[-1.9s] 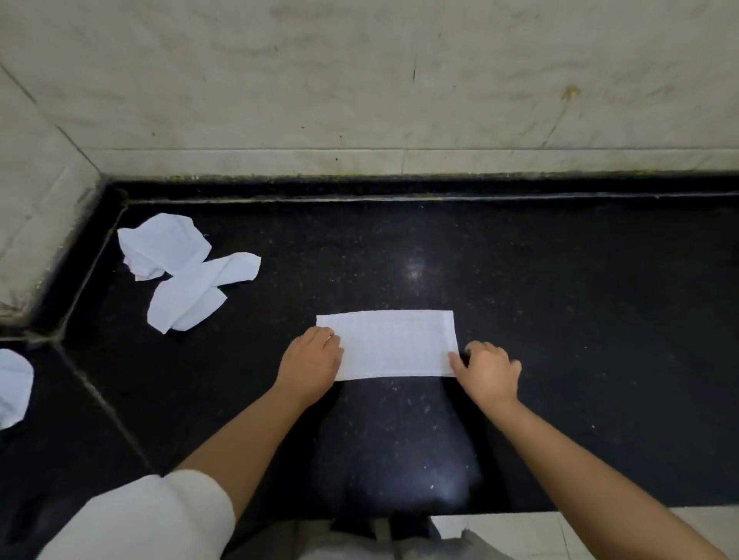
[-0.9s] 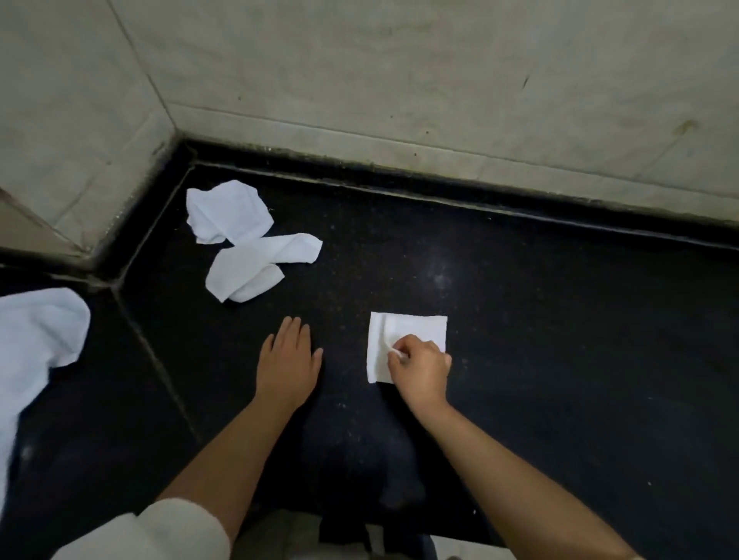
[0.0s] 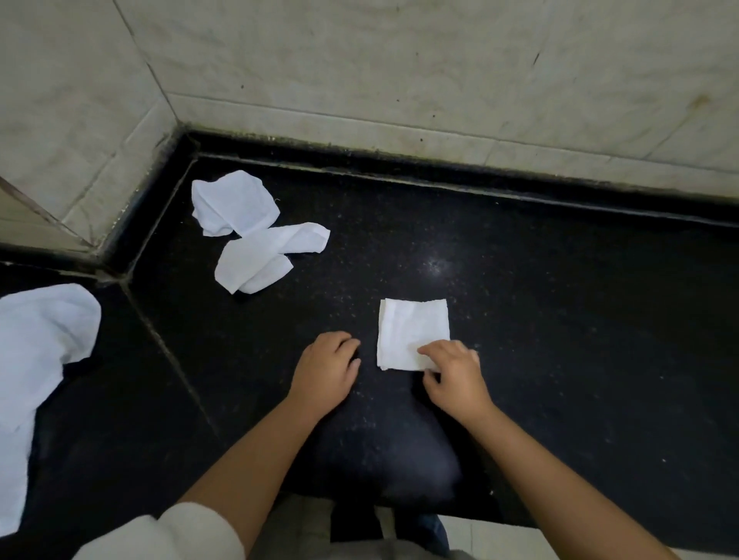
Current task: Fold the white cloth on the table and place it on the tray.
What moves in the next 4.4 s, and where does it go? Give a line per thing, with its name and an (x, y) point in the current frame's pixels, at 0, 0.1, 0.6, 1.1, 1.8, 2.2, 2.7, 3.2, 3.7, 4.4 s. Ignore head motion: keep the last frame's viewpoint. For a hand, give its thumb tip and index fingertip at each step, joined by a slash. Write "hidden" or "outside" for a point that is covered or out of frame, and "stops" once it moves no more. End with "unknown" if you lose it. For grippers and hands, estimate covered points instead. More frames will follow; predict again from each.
white cloth: (412, 334) (415, 333) (425, 332) outside outside outside outside outside outside hidden
left hand: (356, 376)/(354, 350) (383, 398)/(383, 372) (386, 399)/(390, 377) outside outside outside outside outside outside unknown
right hand: (429, 383)/(419, 357) (450, 412)/(436, 378) (458, 350)/(448, 349) outside outside outside outside outside outside outside

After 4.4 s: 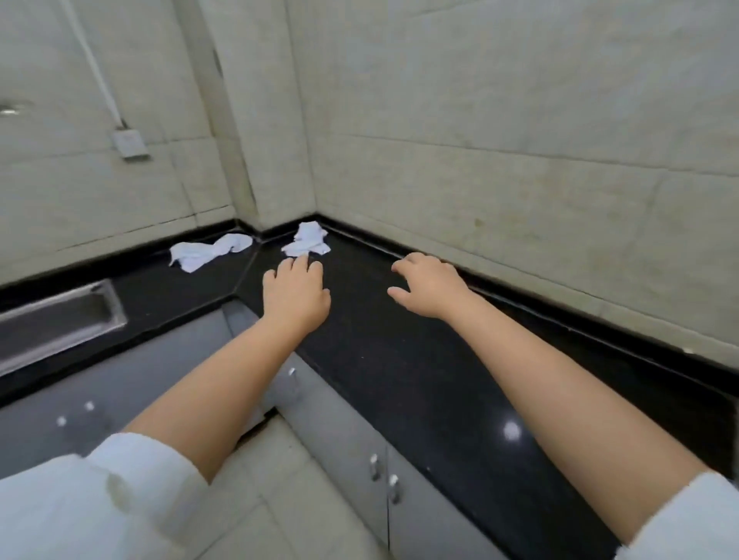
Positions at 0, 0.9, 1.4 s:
left hand: (324, 285)/(313, 270) (220, 241)/(215, 236) (262, 244)/(263, 241)
right hand: (388, 285)/(392, 262) (264, 234)/(272, 228) (305, 246)/(313, 245)

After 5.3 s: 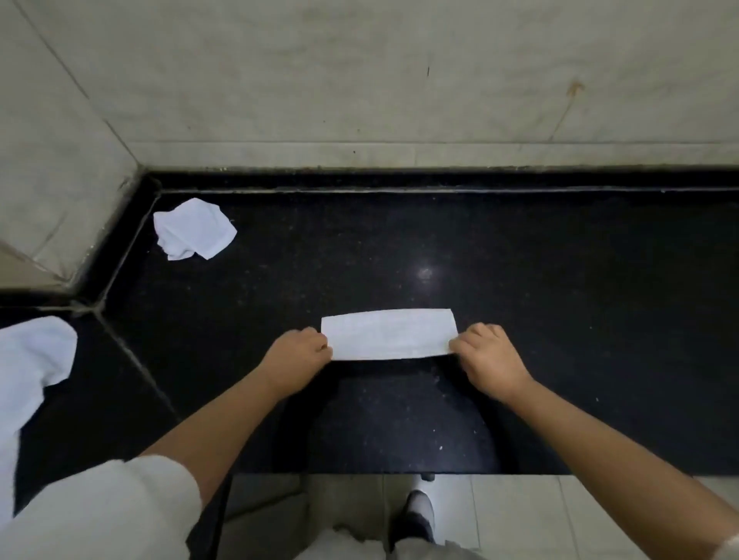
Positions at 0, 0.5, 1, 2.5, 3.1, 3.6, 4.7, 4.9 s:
white cloth: (389, 335) (391, 354) (387, 352) (328, 349) (335, 356) (339, 353) outside outside
left hand: (300, 391)/(308, 375) (357, 354)/(349, 324) (357, 357)/(341, 323) (258, 392)/(253, 363) (255, 393)/(252, 365) (348, 399)/(341, 369) outside outside
right hand: (468, 356)/(462, 361) (449, 357)/(462, 350) (454, 361)/(461, 358) (339, 344)/(340, 347) (317, 376)/(317, 367) (395, 408)/(388, 400) outside outside

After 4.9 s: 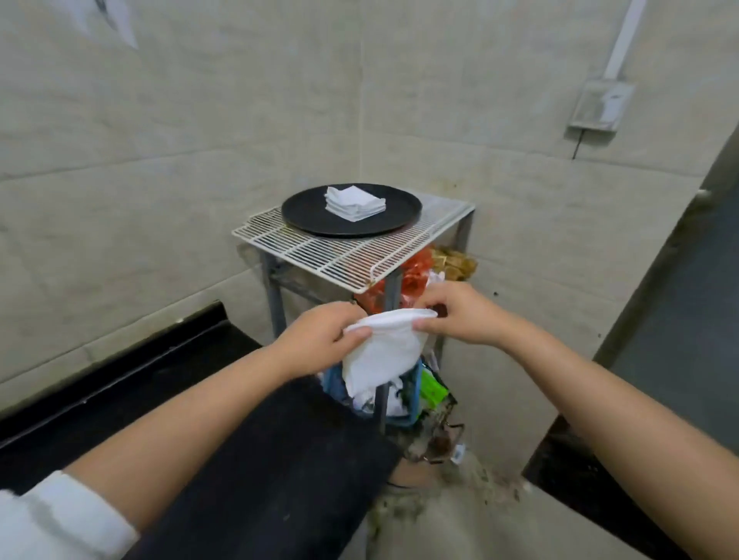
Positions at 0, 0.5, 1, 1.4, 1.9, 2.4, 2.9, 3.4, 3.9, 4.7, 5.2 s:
white cloth: (383, 349) (392, 167) (386, 168) (391, 165) (384, 180) hidden hidden hidden hidden hidden hidden
left hand: (376, 329)/(367, 330) (361, 162)/(356, 162) (355, 200)/(351, 199) (362, 205)/(351, 190) (205, 332)/(163, 338) unknown
right hand: (409, 323)/(409, 319) (398, 163)/(393, 165) (379, 194)/(371, 197) (379, 200)/(382, 202) (263, 251)/(236, 241) unknown

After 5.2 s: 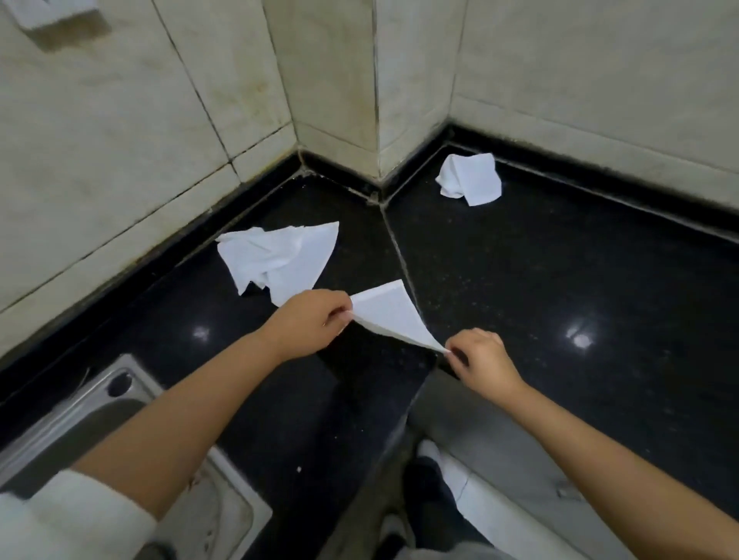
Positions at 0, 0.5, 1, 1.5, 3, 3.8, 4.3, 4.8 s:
white cloth: (393, 314) (650, 267) (728, 399) (708, 399) (681, 370) (683, 372) (655, 337) (646, 331)
left hand: (348, 309)/(343, 322) (635, 187)/(622, 197) (658, 386)/(645, 388) (675, 330)/(669, 332) (608, 358)/(606, 355) (634, 350)/(631, 319) (586, 324)/(575, 295) (541, 337)/(517, 341)
right hand: (447, 361)/(448, 362) outside outside outside outside outside (666, 332)/(678, 334) (644, 331)/(650, 337)

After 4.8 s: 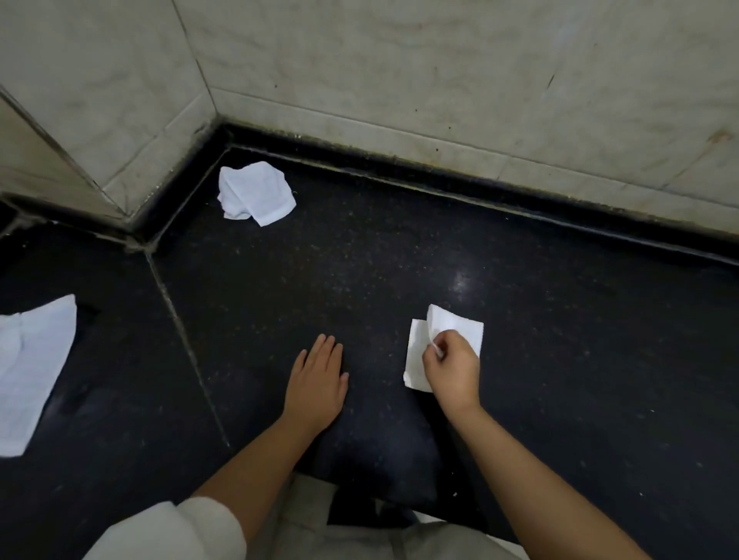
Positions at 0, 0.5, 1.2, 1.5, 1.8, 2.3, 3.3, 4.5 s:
white cloth: (440, 344) (441, 354) (455, 352) (592, 422) outside hidden outside hidden
left hand: (342, 382)/(329, 383) (360, 387)/(354, 384) (416, 418)/(418, 402) (579, 404)/(568, 400) outside unknown
right hand: (435, 347)/(435, 360) (432, 403)/(424, 372) (484, 377)/(480, 382) (649, 438)/(627, 418) outside unknown

